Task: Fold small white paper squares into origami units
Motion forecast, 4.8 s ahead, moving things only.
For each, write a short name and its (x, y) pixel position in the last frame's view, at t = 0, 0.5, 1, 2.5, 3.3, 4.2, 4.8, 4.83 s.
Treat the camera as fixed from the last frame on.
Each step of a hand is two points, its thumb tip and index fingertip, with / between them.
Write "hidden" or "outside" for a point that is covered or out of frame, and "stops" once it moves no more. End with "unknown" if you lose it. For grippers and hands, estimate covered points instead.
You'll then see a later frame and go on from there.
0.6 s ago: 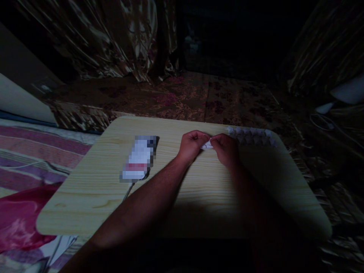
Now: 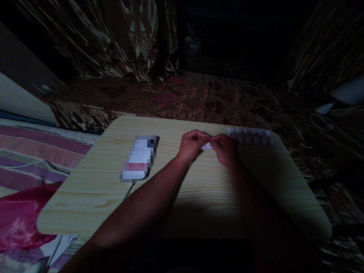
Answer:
left hand: (211, 138)/(206, 139) (209, 138)/(204, 140) (211, 140)/(206, 143) (216, 149)/(210, 142) (213, 145)/(209, 139) (210, 141)/(207, 138) stops

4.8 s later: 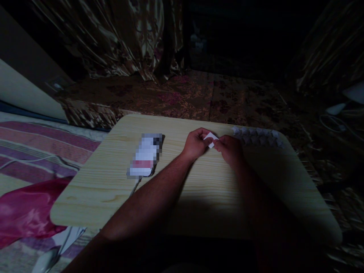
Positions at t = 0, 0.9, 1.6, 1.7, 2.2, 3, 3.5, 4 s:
right hand: (215, 141)/(216, 147) (213, 141)/(214, 148) (210, 142)/(213, 148) (209, 142)/(211, 147) (209, 143)/(210, 147) (213, 141)/(214, 135) (214, 144)/(213, 142) (216, 140)/(217, 142)

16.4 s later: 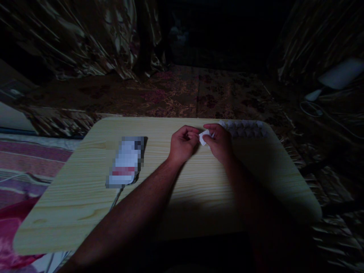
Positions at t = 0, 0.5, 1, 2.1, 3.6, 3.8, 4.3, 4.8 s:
right hand: (204, 136)/(204, 127) (205, 136)/(206, 128) (205, 137)/(206, 129) (203, 139)/(204, 130) (201, 139)/(202, 132) (201, 139)/(202, 132) (200, 140)/(201, 138) (201, 137)/(201, 139)

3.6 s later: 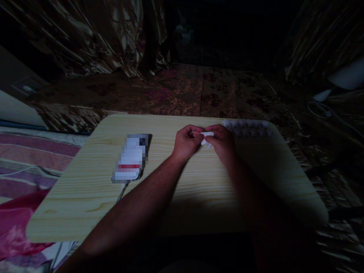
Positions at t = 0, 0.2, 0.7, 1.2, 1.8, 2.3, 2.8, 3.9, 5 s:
small folded white paper: (207, 138) (207, 138) (206, 138) (205, 141) (206, 138) (205, 138) (205, 133) (204, 130) (201, 130)
right hand: (206, 137)/(207, 130) (205, 137)/(207, 130) (204, 138)/(205, 136) (205, 136)/(205, 137) (205, 139)/(204, 138) (204, 136)/(204, 136) (205, 135)/(205, 133) (207, 132)/(210, 133) (210, 135)/(205, 137)

